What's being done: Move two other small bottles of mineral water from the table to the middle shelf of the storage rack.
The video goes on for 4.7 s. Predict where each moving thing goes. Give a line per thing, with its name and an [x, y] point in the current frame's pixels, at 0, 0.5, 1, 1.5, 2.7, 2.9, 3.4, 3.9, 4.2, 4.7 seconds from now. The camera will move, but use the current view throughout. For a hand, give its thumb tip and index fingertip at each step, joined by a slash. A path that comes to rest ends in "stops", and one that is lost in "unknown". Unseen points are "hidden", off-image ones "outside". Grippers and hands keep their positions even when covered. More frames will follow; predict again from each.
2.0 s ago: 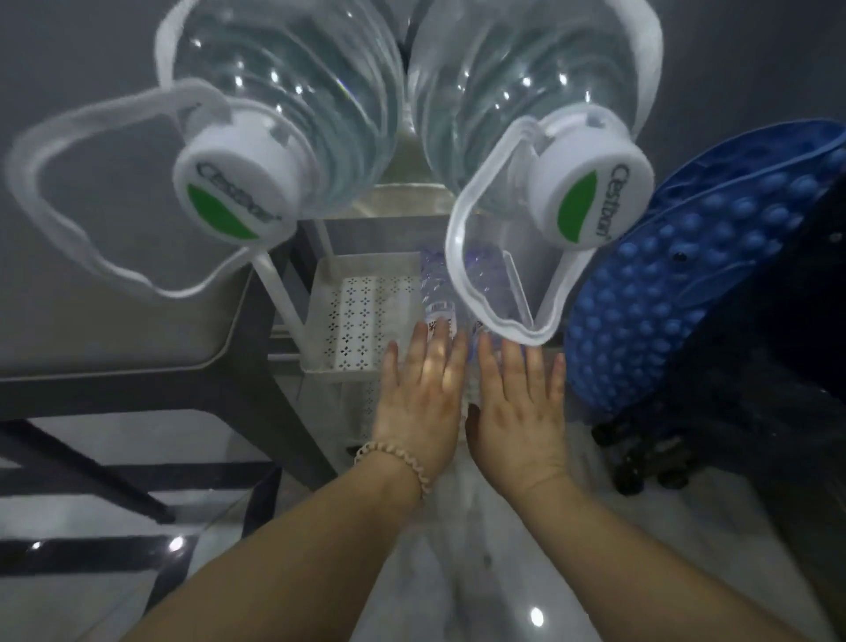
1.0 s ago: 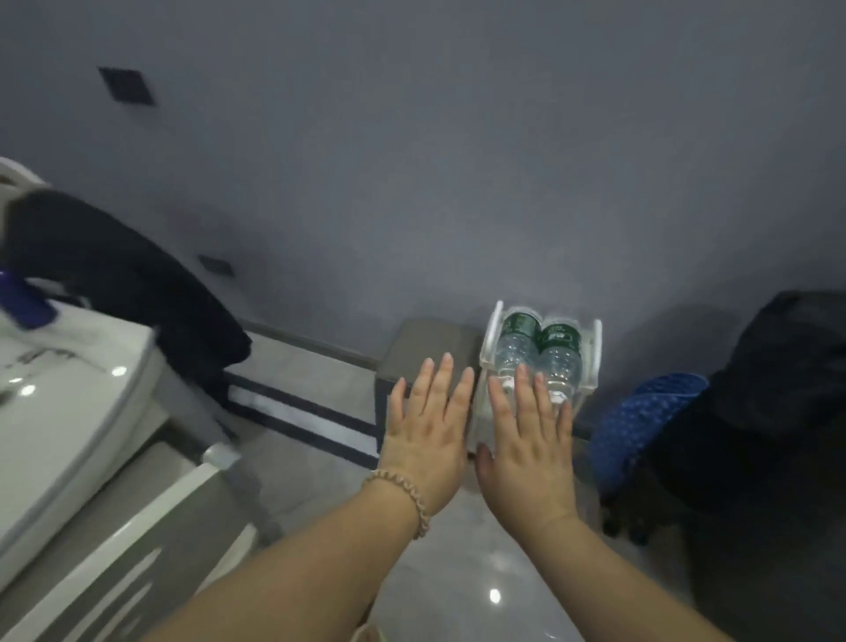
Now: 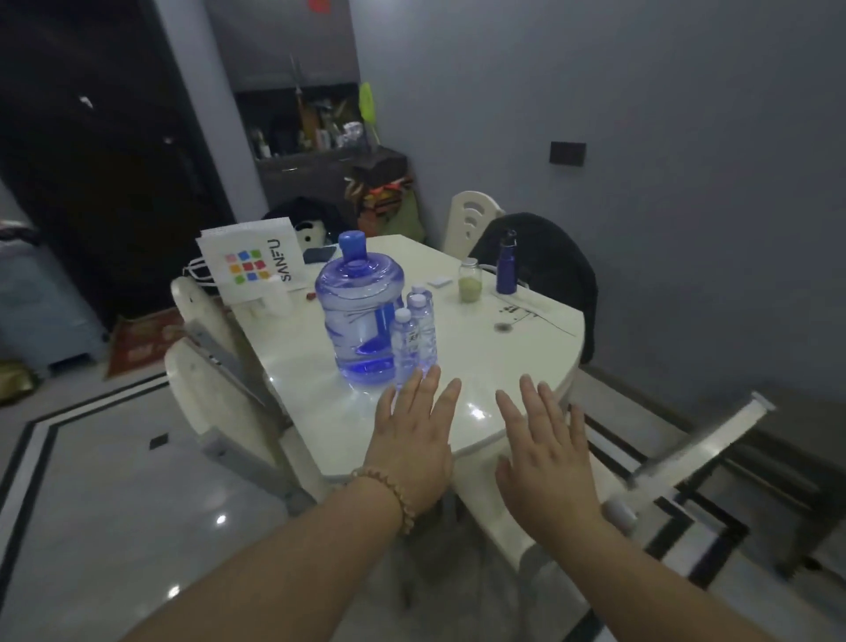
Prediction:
small clear water bottle: [404, 348] [404, 348] [404, 348] [378, 362] [379, 394] [378, 394] [434, 358] [767, 432] outside outside
small clear water bottle: [422, 334] [422, 334] [422, 334] [412, 341] [415, 407] [408, 403] [467, 386] outside outside outside
left hand: [450, 429]/[455, 366] [388, 374]/[396, 333] [405, 332]/[410, 296] [357, 340]/[368, 340] [355, 428]/[374, 399] [354, 428]/[373, 401] [400, 413]/[424, 370] [734, 609]/[770, 481] outside outside
right hand: [508, 460]/[506, 395] [435, 396]/[435, 345] [434, 333]/[426, 301] [411, 336]/[409, 322] [369, 437]/[390, 414] [368, 438]/[386, 407] [411, 448]/[433, 402] [727, 607]/[818, 535] outside outside

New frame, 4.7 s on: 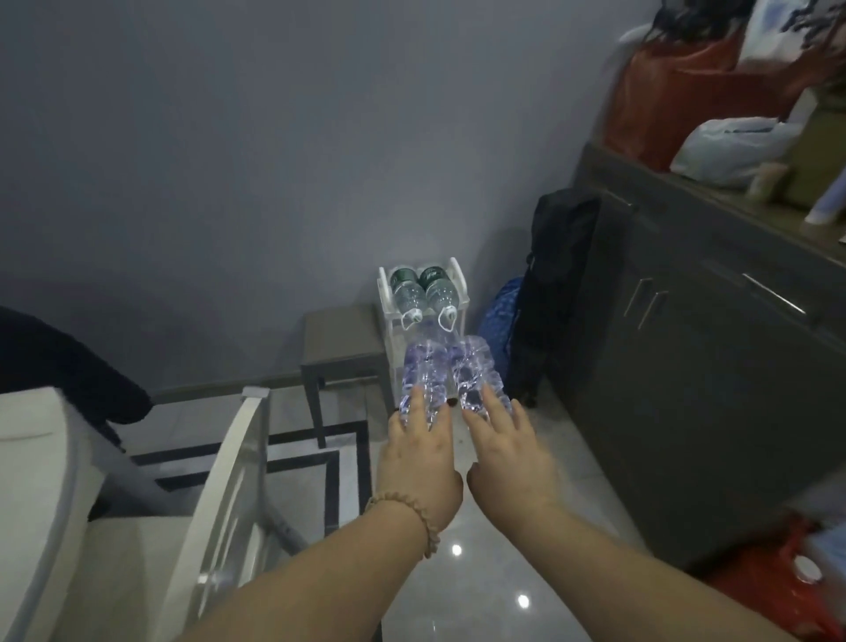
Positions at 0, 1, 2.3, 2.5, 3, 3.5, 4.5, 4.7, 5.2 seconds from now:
small clear water bottle: [424, 377] [414, 343] [402, 345] stops
small clear water bottle: [477, 375] [435, 346] [413, 348] [414, 344] [415, 339] stops
left hand: [455, 462]/[451, 391] [432, 371]/[426, 352] [418, 369]/[416, 347] [415, 368]/[413, 352] [410, 355]/[409, 341] [411, 357]/[408, 347] [396, 385]/[392, 359] [390, 367]/[385, 330] [377, 301]/[364, 251]
right hand: [474, 456]/[463, 395] [443, 389]/[435, 369] [416, 363]/[413, 349] [419, 364]/[415, 353] [421, 362]/[415, 347] [409, 367]/[414, 345] [419, 384]/[415, 354] [415, 365]/[408, 330] [407, 315]/[390, 267]

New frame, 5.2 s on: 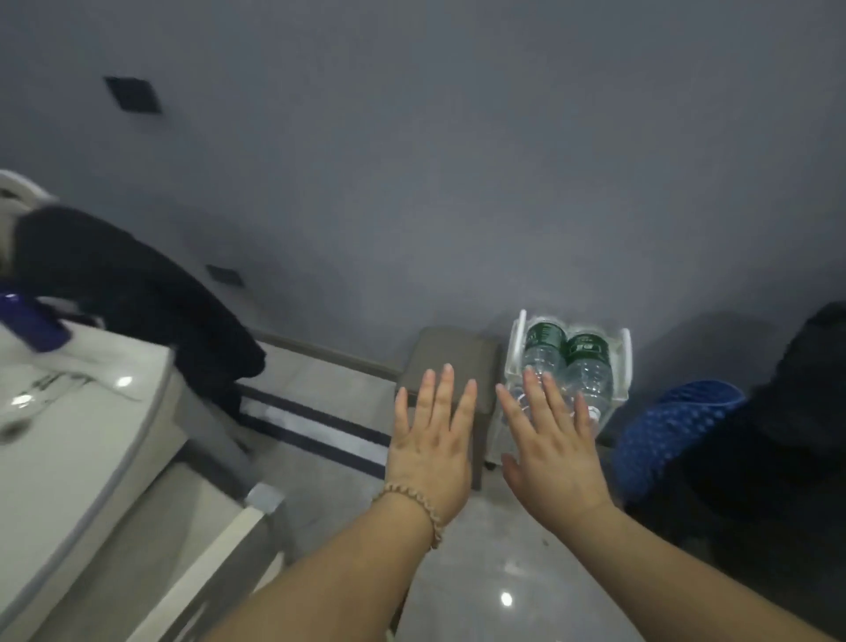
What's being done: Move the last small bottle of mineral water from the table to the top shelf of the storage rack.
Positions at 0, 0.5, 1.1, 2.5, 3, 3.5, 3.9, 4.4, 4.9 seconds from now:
left hand: [461, 438]/[465, 368] outside unknown
right hand: [504, 464]/[504, 385] outside/[41, 568] outside outside outside outside outside unknown

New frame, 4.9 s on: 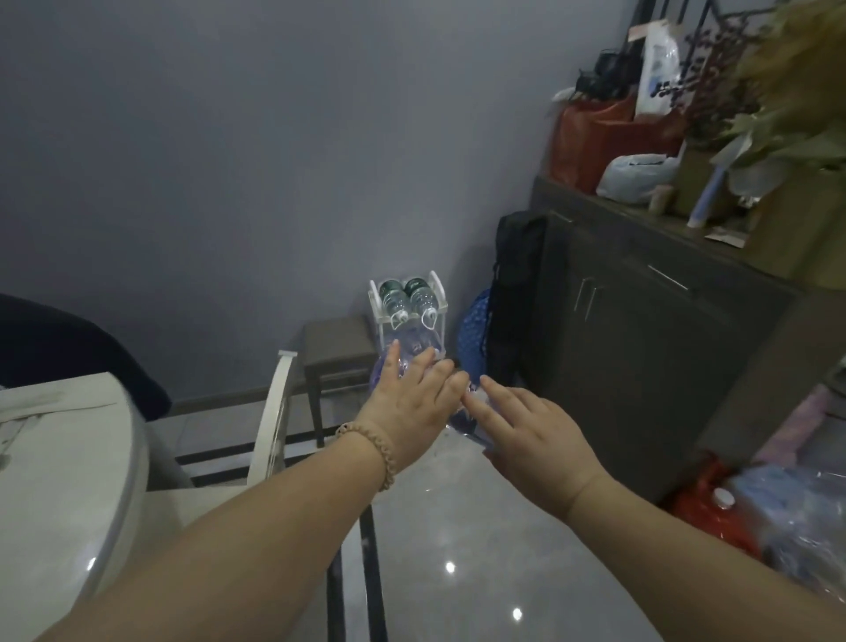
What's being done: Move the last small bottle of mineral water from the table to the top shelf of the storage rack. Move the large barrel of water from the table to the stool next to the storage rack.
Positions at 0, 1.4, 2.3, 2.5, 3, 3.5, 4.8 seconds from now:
small clear water bottle: [443, 397] [418, 272] [407, 288] stops
left hand: [438, 405]/[462, 363] [409, 265]/[424, 251] [395, 289]/[402, 266] [399, 289]/[401, 270] [399, 287]/[399, 274] [413, 269]/[403, 246] [74, 501]/outside
right hand: [489, 464]/[468, 390] [429, 286]/[426, 262] [401, 298]/[407, 281] [402, 289]/[407, 274] [402, 285]/[408, 271] [419, 265]/[422, 245] [98, 467]/[61, 375]

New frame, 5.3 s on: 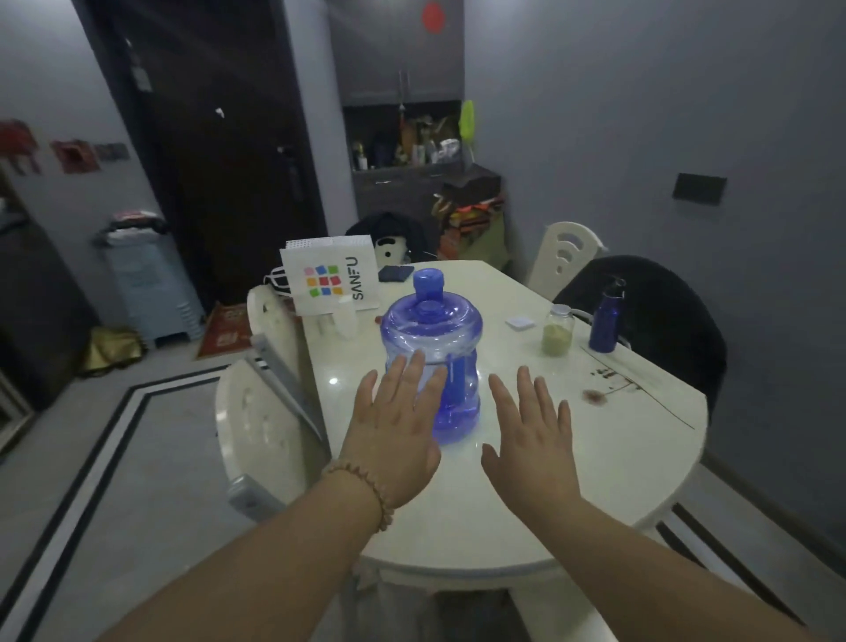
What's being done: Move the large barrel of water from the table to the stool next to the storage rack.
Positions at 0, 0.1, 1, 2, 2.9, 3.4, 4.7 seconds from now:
large blue water barrel: [434, 360] [434, 360] [434, 360] [429, 364] [414, 430] [407, 448] [406, 459]
left hand: [435, 424]/[441, 359] [407, 406]/[411, 345] [373, 355]/[393, 316] [438, 304]/[446, 281] [425, 364]/[434, 334] [408, 381]/[428, 340] [422, 377]/[435, 363]
right hand: [483, 430]/[497, 365] [468, 421]/[471, 358] [406, 394]/[414, 335] [410, 373]/[413, 325] [412, 465]/[400, 398] [393, 478]/[394, 407] [403, 470]/[399, 412]

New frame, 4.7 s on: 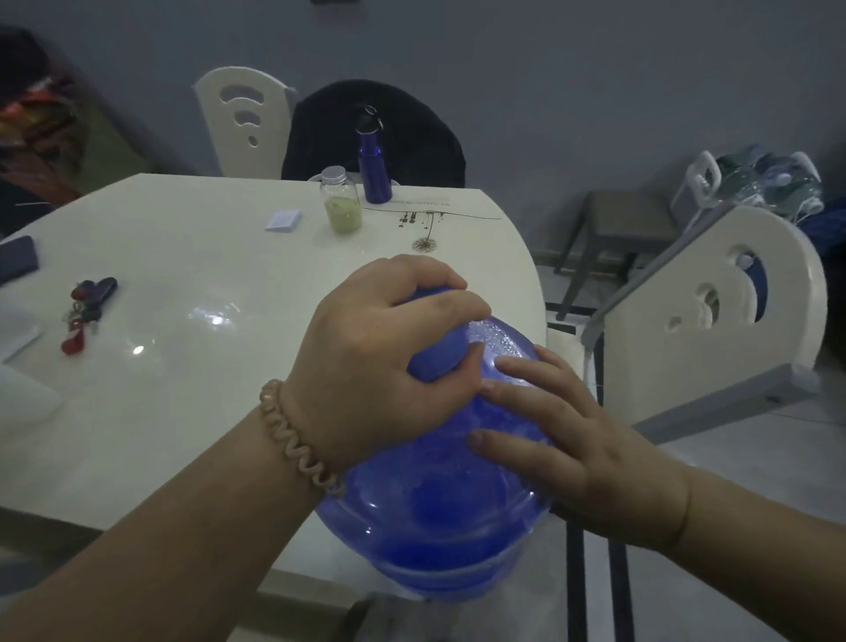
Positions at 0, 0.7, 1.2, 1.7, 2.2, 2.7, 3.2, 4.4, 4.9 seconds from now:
large blue water barrel: [436, 457] outside outside outside outside outside outside [698, 88] [683, 102]
left hand: [476, 335]/[471, 299] outside outside outside outside outside outside [703, 68]/[698, 66] [688, 85]/[685, 84]
right hand: [489, 473]/[466, 417] outside outside outside outside outside outside [706, 101]/[700, 93] [691, 113]/[685, 108]

